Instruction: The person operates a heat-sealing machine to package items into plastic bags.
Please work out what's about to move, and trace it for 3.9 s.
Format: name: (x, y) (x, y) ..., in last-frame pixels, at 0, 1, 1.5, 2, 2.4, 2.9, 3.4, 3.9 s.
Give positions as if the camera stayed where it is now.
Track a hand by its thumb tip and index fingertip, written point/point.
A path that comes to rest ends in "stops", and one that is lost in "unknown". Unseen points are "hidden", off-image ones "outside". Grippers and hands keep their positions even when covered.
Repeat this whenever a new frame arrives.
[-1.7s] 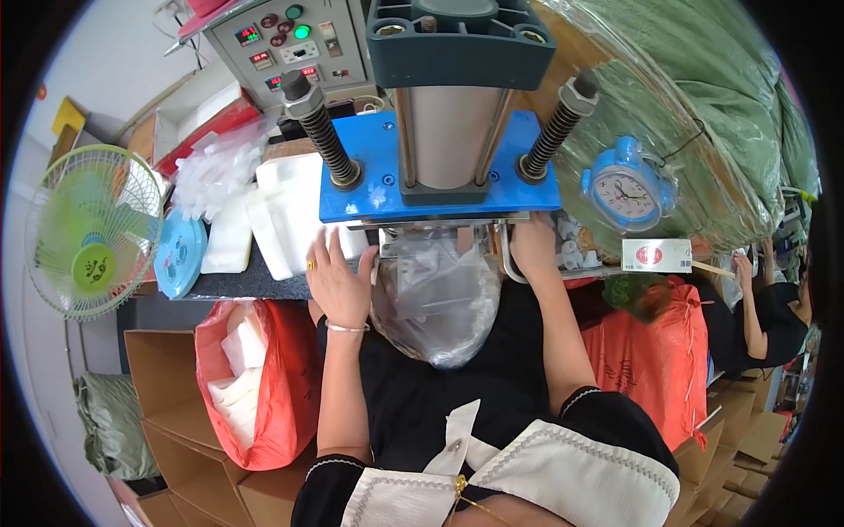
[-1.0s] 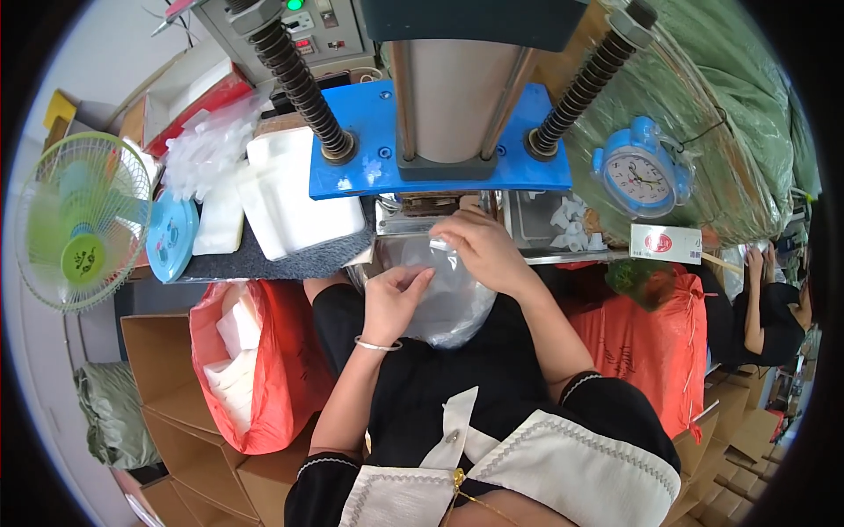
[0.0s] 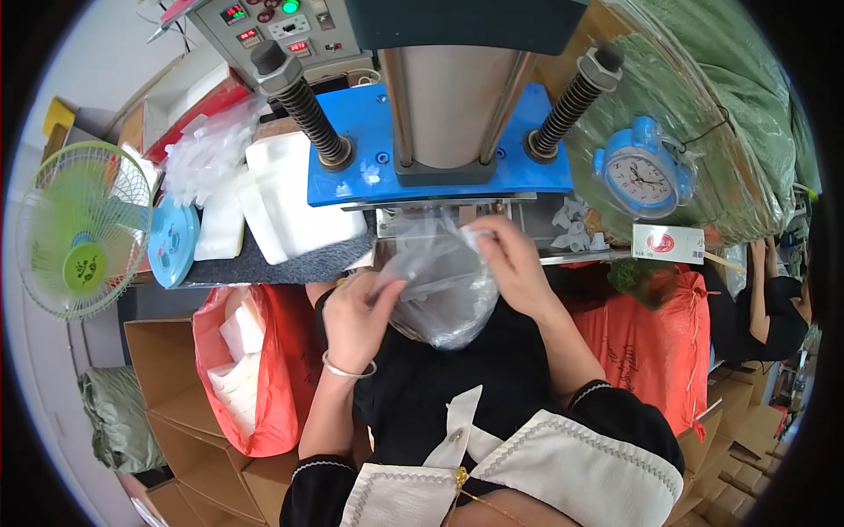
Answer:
clear plastic pouch: (413, 257) (443, 282) (435, 249) (432, 251) hidden hidden hidden hidden
clear plastic pouch: hidden hidden hidden (363, 262) (436, 280) (431, 248) (431, 248) hidden
clear plastic pouch: hidden hidden hidden hidden hidden hidden (412, 274) (436, 271)
white plastic spout: (471, 237) (447, 246) hidden hidden hidden hidden hidden hidden
white plastic spout: hidden hidden hidden (504, 228) (446, 240) hidden hidden hidden
white plastic spout: hidden hidden hidden hidden hidden hidden (473, 236) (456, 230)
left hand: (395, 284)/(383, 286) (440, 282)/(438, 283) (417, 238)/(402, 237) (370, 280)/(361, 282) (432, 273)/(429, 273) (384, 231)/(356, 223) (404, 287)/(393, 289) (425, 273)/(424, 275)
right hand: (486, 238)/(476, 231) (451, 244)/(446, 238) (529, 200)/(524, 182) (513, 228)/(508, 215) (455, 234)/(444, 226) (522, 195)/(518, 176) (480, 237)/(479, 215) (455, 225)/(455, 211)

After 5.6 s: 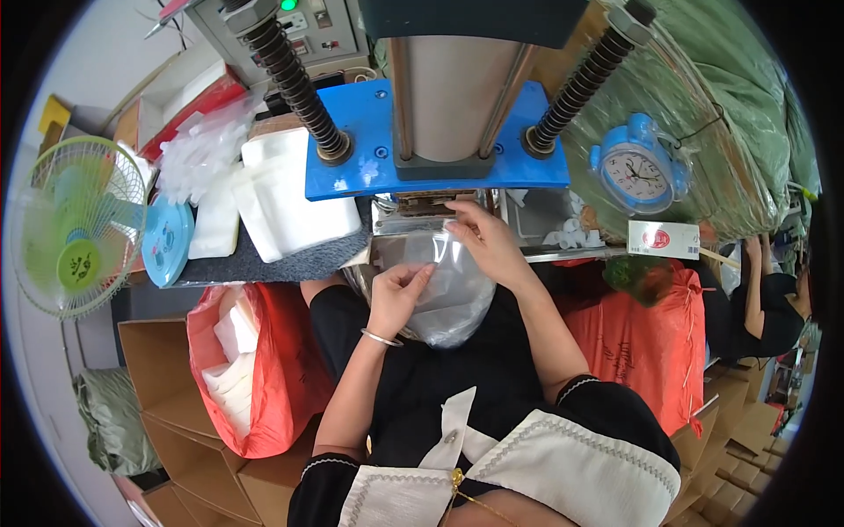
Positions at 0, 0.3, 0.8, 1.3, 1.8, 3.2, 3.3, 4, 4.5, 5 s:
clear plastic pouch: hidden hidden (328, 260) (434, 266) (426, 253) hidden hidden hidden hidden hidden
clear plastic pouch: hidden hidden hidden hidden hidden (323, 266) (343, 270) (433, 252) (428, 252) hidden
clear plastic pouch: hidden hidden hidden hidden hidden hidden hidden hidden (335, 258) (426, 283)
white plastic spout: hidden hidden (514, 215) (445, 227) hidden hidden hidden hidden hidden hidden
white plastic spout: hidden hidden hidden hidden hidden hidden hidden hidden (501, 212) (432, 249)
left hand: (428, 267)/(428, 270) (414, 237)/(408, 244) (348, 271)/(342, 271) (426, 263)/(424, 275) (353, 241)/(319, 222) (357, 278)/(341, 265) (357, 280)/(348, 279) (409, 231)/(408, 239) (353, 277)/(347, 277) (431, 281)/(423, 281)
right hand: (453, 230)/(447, 218) (516, 200)/(519, 192) (515, 211)/(518, 206) (457, 225)/(460, 214) (515, 206)/(516, 192) (514, 212)/(521, 200) (508, 219)/(512, 204) (512, 195)/(514, 187) (505, 219)/(509, 208) (445, 246)/(438, 243)

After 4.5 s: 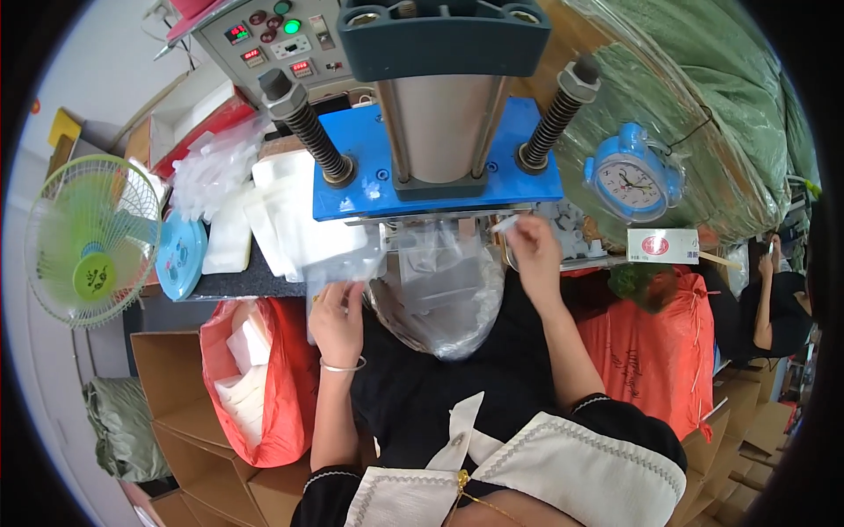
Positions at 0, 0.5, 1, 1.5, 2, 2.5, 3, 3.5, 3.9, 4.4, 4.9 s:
clear plastic pouch: (343, 273) (430, 296) (442, 291) (435, 260) (435, 260) hidden hidden hidden hidden hidden hidden
clear plastic pouch: hidden hidden hidden hidden (406, 285) (439, 280) (431, 269) (431, 269) hidden hidden hidden
white plastic spout: (504, 225) (437, 263) (445, 258) hidden hidden hidden hidden hidden hidden hidden hidden
white plastic spout: hidden hidden hidden hidden (514, 232) (449, 241) hidden hidden hidden hidden hidden
white plastic spout: hidden hidden hidden hidden hidden hidden hidden (456, 242) (437, 227) hidden hidden
left hand: (362, 291)/(356, 291) (437, 294)/(430, 294) (444, 281)/(440, 284) (413, 259)/(399, 256) (402, 297)/(389, 298) (435, 279)/(434, 283) (368, 253)/(331, 235) (414, 298)/(404, 297) (423, 266)/(425, 278) (372, 263)/(333, 237) (356, 285)/(350, 290)
right hand: (507, 232)/(512, 221) (449, 260)/(442, 258) (451, 251)/(447, 246) (521, 226)/(514, 210) (517, 236)/(513, 229) (462, 236)/(462, 230) (521, 208)/(520, 195) (467, 242)/(457, 224) (477, 228)/(474, 215) (523, 212)/(527, 195) (523, 221)/(527, 211)

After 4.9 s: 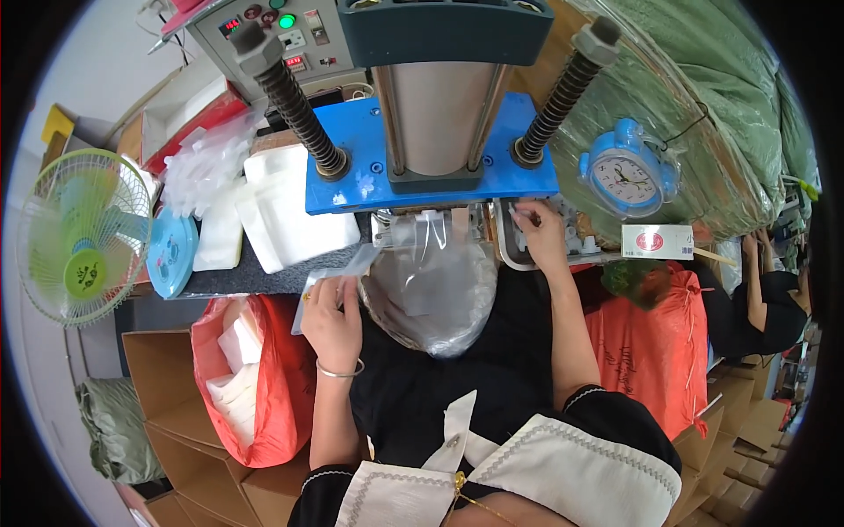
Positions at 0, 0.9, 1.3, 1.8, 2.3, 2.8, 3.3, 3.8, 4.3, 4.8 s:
clear plastic pouch: (335, 278) (433, 294) (433, 291) (404, 283) (438, 283) (432, 263) (426, 273) hidden hidden hidden
clear plastic pouch: hidden hidden hidden hidden hidden hidden (336, 272) (433, 288) (437, 262) (426, 266)
white plastic spout: hidden (525, 212) (523, 213) (492, 229) (451, 249) hidden hidden hidden hidden hidden
left hand: (351, 280)/(345, 285) (440, 303)/(432, 301) (442, 302)/(436, 302) (388, 283)/(388, 284) (430, 292)/(423, 294) (414, 244)/(413, 256) (367, 285)/(350, 265) (429, 289)/(421, 292) (421, 241)/(418, 256) (341, 282)/(338, 280)
right hand: (518, 217)/(522, 208) (522, 222)/(523, 205) (519, 222)/(520, 204) (517, 231)/(516, 219) (459, 245)/(451, 237) (511, 229)/(513, 219) (524, 215)/(523, 194) (449, 247)/(442, 243) (527, 205)/(525, 197) (516, 214)/(519, 203)

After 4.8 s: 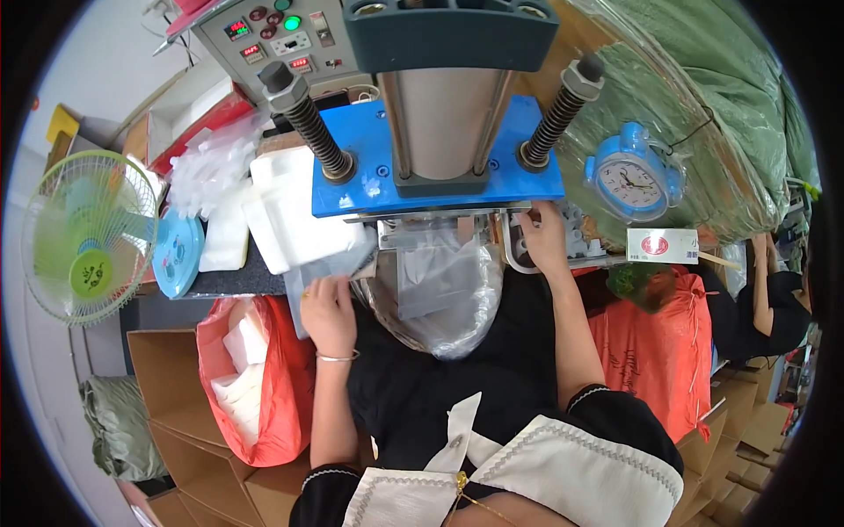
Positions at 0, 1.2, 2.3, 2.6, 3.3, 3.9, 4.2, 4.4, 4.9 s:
clear plastic pouch: (324, 278) (433, 269) hidden hidden hidden hidden hidden hidden hidden
clear plastic pouch: hidden (326, 254) (443, 266) (448, 273) (481, 315) hidden hidden hidden hidden
left hand: (346, 284)/(343, 282) (367, 272)/(339, 251) (420, 246)/(422, 255) (415, 252)/(423, 254) (415, 336)/(415, 325) (335, 299)/(332, 284) (227, 202)/(215, 185) (234, 151)/(230, 133) (221, 149)/(220, 139)
right hand: (521, 217)/(525, 205) (515, 225)/(519, 213) (524, 223)/(527, 214) (505, 253)/(510, 245) (506, 304)/(501, 298) (534, 268)/(538, 259) (549, 224)/(556, 210) (552, 227)/(555, 215) (536, 230)/(536, 214)

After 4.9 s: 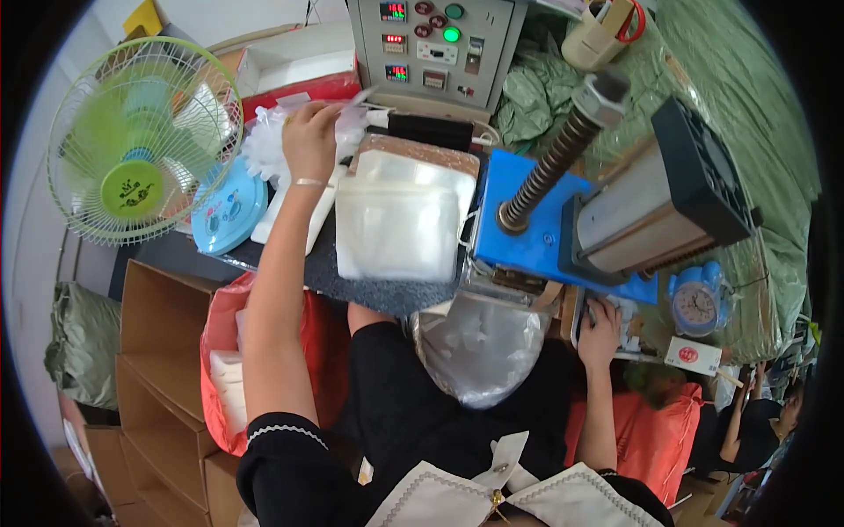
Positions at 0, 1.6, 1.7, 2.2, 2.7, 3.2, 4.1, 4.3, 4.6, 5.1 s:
clear plastic pouch: (344, 116) (502, 339) (503, 332) (501, 320) (501, 320) hidden hidden hidden hidden hidden
clear plastic pouch: hidden hidden hidden hidden hidden hidden hidden (405, 287) (493, 329) (501, 323)
white plastic spout: hidden hidden hidden hidden hidden hidden hidden hidden (550, 314) (519, 287)
left hand: (330, 123)/(335, 114) (497, 334)/(493, 334) (495, 328)/(492, 330) (460, 284)/(438, 259) (484, 348)/(476, 345) (496, 342)/(495, 343) (471, 292)/(446, 276) (438, 318)/(430, 301) (485, 345)/(475, 344) (494, 310)/(485, 324)
right hand: (588, 315)/(592, 301) (528, 311)/(535, 293) (537, 311)/(545, 293) (576, 309)/(580, 300) (551, 310)/(554, 294) (534, 307)/(532, 295) (579, 293)/(580, 290) (578, 295)/(580, 287) (559, 318)/(560, 298) (553, 296)/(552, 285)

